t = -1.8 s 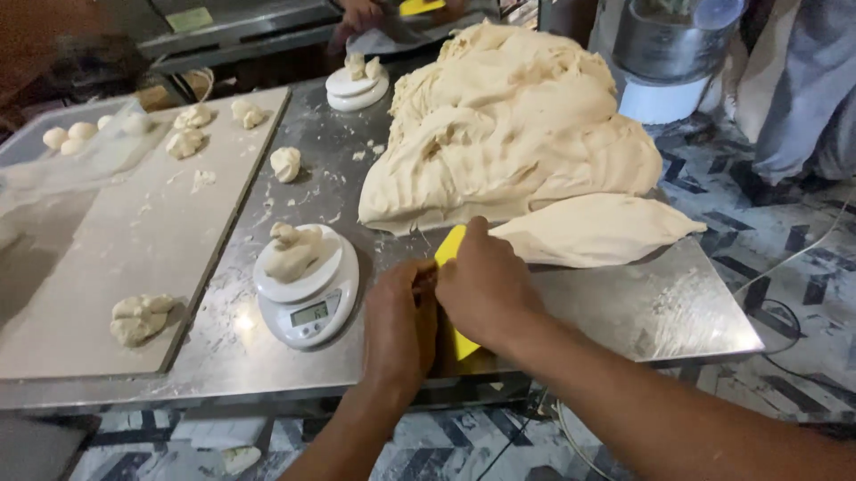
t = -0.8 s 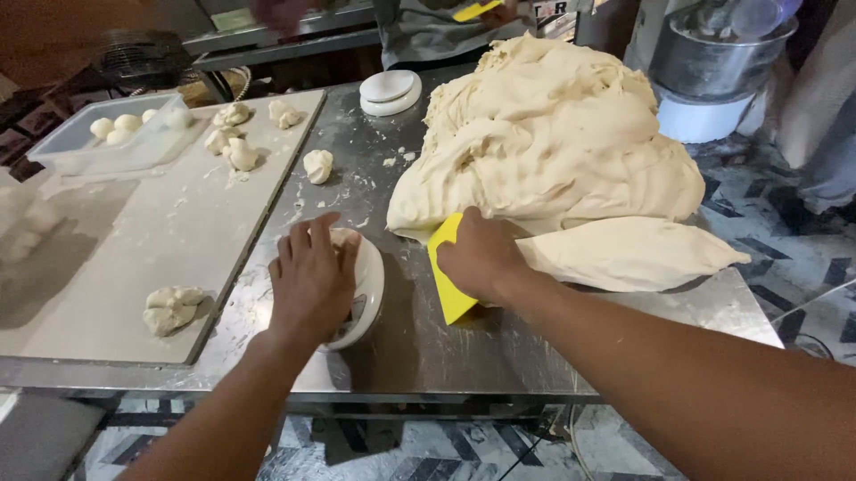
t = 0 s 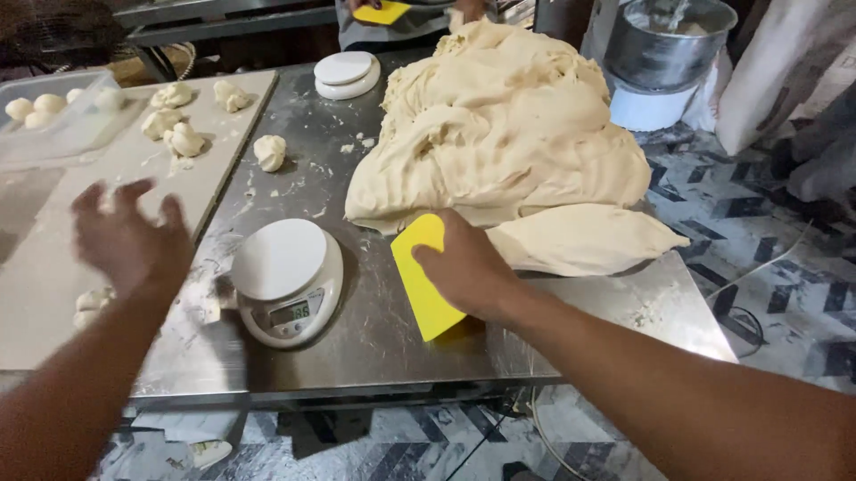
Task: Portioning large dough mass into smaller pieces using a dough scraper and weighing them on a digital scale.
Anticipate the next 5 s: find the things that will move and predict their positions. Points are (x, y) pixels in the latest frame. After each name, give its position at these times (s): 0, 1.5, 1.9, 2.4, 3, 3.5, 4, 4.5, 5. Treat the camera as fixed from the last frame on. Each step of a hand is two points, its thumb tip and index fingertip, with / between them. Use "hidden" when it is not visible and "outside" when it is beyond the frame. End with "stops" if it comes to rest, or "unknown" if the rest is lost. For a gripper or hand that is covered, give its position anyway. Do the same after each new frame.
yellow dough scraper: (427, 277) (441, 254) (486, 285) (670, 313) (737, 245) (686, 230) (529, 257) (491, 246) (430, 274)
long strip of dough: (583, 239) (583, 239) (583, 239) (571, 251) (625, 243) (543, 261) (543, 261) (543, 261) (550, 258)
small dough portion: hidden (447, 300) (305, 259) (301, 268) (301, 268) (321, 255) (211, 227) (181, 237) (181, 237)
left hand: (175, 208)/(142, 195) (465, 309)/(423, 283) (297, 253)/(272, 232) (538, 281)/(492, 233) (556, 257)/(529, 253) (358, 263)/(323, 251) (238, 221)/(194, 255) (397, 268)/(372, 254) (426, 323)/(409, 274)
right hand: (417, 250)/(433, 220) (436, 239)/(462, 215) (477, 262)/(490, 239) (626, 248)/(645, 233) (649, 214)/(661, 239) (622, 173)/(609, 205) (483, 206)/(490, 246) (481, 215)/(479, 221) (435, 285)/(446, 249)

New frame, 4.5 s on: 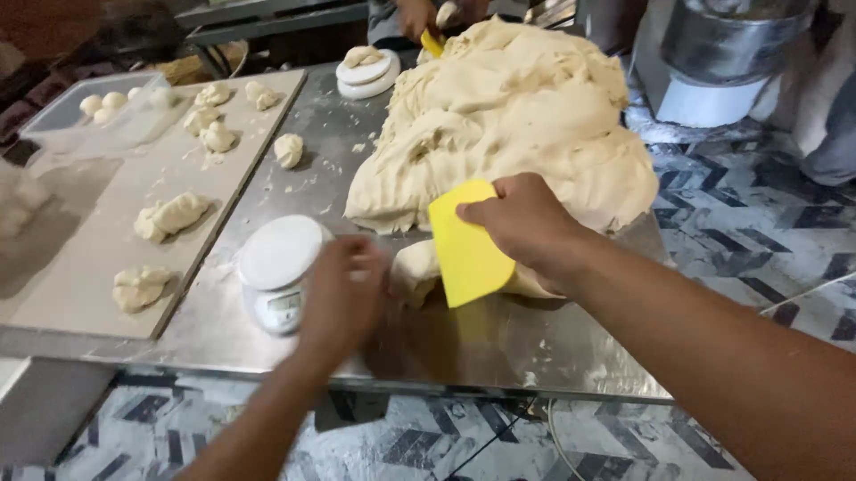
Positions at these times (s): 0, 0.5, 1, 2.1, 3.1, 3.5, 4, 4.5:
yellow dough scraper: (468, 244) (406, 267) (392, 269) (520, 271) (483, 295) (496, 267) (466, 268) (440, 268)
long strip of dough: (425, 267) (512, 263) (514, 245) (465, 265) (569, 265) (569, 265) (549, 267) (555, 259)
small dough portion: hidden hidden (256, 245) (160, 249) stops
left hand: (380, 258)/(360, 242) (401, 314)/(388, 265) (276, 227)/(241, 225) (468, 288)/(430, 247) (153, 237)/(110, 245) (389, 258)/(383, 242) (436, 309)/(420, 260) (302, 230)/(261, 222)
right hand: (458, 213)/(461, 218) (409, 279)/(425, 244) (382, 252)/(408, 217) (509, 240)/(512, 236) (471, 261)/(477, 258) (481, 241)/(485, 228) (434, 275)/(443, 240) (427, 249)/(456, 225)

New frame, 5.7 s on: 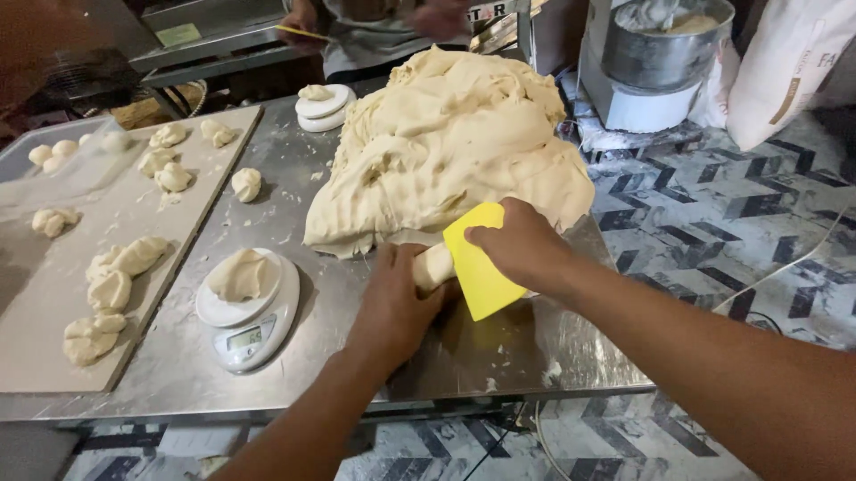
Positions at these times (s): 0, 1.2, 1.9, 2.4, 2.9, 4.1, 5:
yellow dough scraper: (481, 262) (402, 333) (465, 265) (459, 263) (459, 263) hidden (450, 295)
long strip of dough: (439, 265) (424, 275) (424, 275) (424, 275) (424, 275) (529, 268) (514, 275)
small dough portion: (241, 277) (350, 287) (240, 279) (225, 283) (197, 267) (51, 307) (51, 307)
left hand: (445, 286)/(423, 252) (356, 309)/(354, 278) (381, 283)/(359, 277) (303, 274)/(299, 246) (197, 252)/(197, 281) (454, 299)/(424, 256) (296, 266)/(226, 236)
right hand: (469, 234)/(491, 229) (361, 287)/(389, 242) (454, 239)/(467, 228) (452, 237)/(465, 229) (454, 235)/(467, 223) (433, 265)/(442, 240) (439, 269)/(456, 236)

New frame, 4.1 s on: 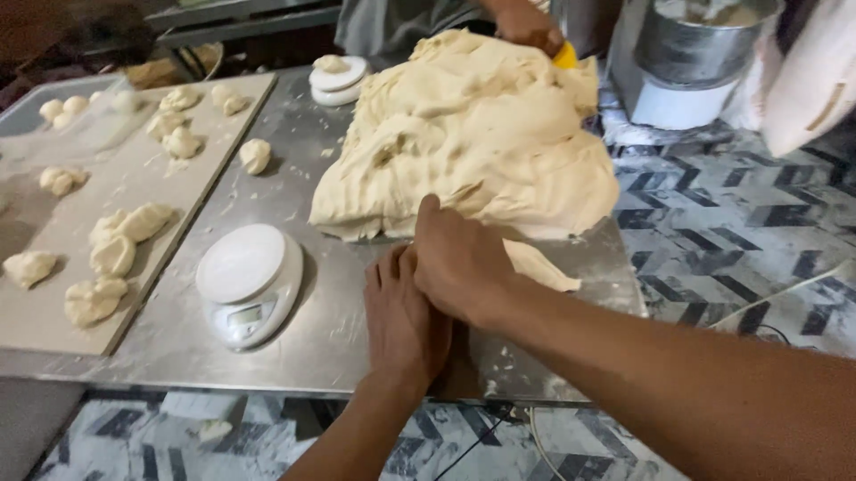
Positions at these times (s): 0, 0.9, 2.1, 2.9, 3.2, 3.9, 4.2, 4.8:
yellow dough scraper: hidden (445, 287) (424, 297) (395, 280) (393, 286) (460, 274) (464, 262) (455, 251)
long strip of dough: (528, 265) (513, 271) (513, 271) (513, 271) (513, 271) (513, 271) (436, 251) (436, 269)
small dough portion: hidden (236, 258) (236, 258) (231, 270) (255, 253) (112, 151) stops
left hand: (449, 292)/(420, 247) (288, 251)/(215, 217) (395, 292)/(400, 273) (249, 254)/(200, 291) (282, 256)/(246, 266) (282, 199)/(293, 202) (436, 238)/(424, 223) (447, 272)/(429, 252)
right hand: (429, 257)/(440, 231) (436, 261)/(454, 227) (421, 275)/(447, 243) (391, 255)/(415, 230) (390, 263)/(413, 236) (451, 242)/(471, 219) (455, 236)/(482, 212) (442, 246)/(464, 212)

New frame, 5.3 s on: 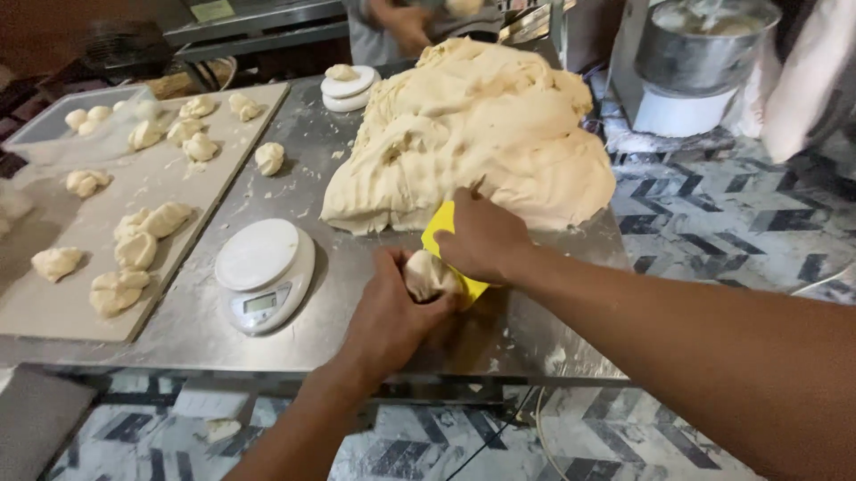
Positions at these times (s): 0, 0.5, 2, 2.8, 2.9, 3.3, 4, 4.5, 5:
yellow dough scraper: (449, 250) (459, 280) (489, 208) (469, 276) (478, 272) (488, 264) (446, 263) (448, 257) (541, 268)
long strip of dough: (449, 250) (443, 256) (443, 256) (443, 256) (443, 256) (474, 249) hidden hidden (463, 253)
small dough portion: (429, 275) (257, 238) (260, 240) (155, 169) stops
small dough portion: hidden hidden hidden hidden hidden hidden (424, 264) (303, 223) (271, 238)
left hand: (451, 290)/(409, 261) (276, 245)/(238, 229) (284, 253)/(221, 250) (202, 202)/(189, 171) (272, 194)/(268, 198) (468, 244)/(459, 228) (442, 270)/(417, 237) (325, 212)/(287, 206) (463, 237)/(441, 208)
right hand: (445, 237)/(465, 209) (448, 254)/(469, 213) (477, 178)/(510, 153) (459, 240)/(479, 216) (463, 234)/(485, 211) (474, 237)/(505, 219) (432, 240)/(456, 208) (447, 229)/(474, 213) (546, 231)/(568, 231)

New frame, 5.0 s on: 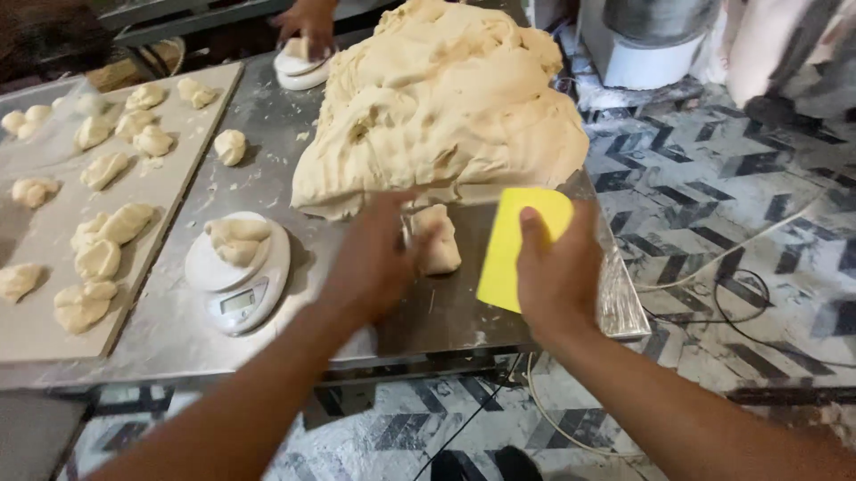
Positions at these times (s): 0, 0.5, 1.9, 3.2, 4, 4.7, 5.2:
yellow dough scraper: (516, 250) (505, 277) (366, 253) (467, 278) (401, 270) (433, 267) (391, 279)
long strip of dough: (436, 240) (427, 247) hidden (395, 252) (373, 258) stops
small dough portion: (237, 240) (237, 240) (237, 240) (237, 240) (208, 247) outside outside
left hand: (435, 224)/(409, 196) (453, 251)/(424, 236) (324, 280)/(325, 268) (394, 272)/(381, 237) (230, 234)/(218, 243) (167, 197)/(172, 202) (348, 283)/(335, 237)
right hand: (518, 211)/(541, 210) (508, 242)/(542, 242) (357, 241)/(381, 215) (468, 244)/(507, 245) (396, 241)/(444, 240) (431, 232)/(470, 233) (364, 250)/(388, 229)

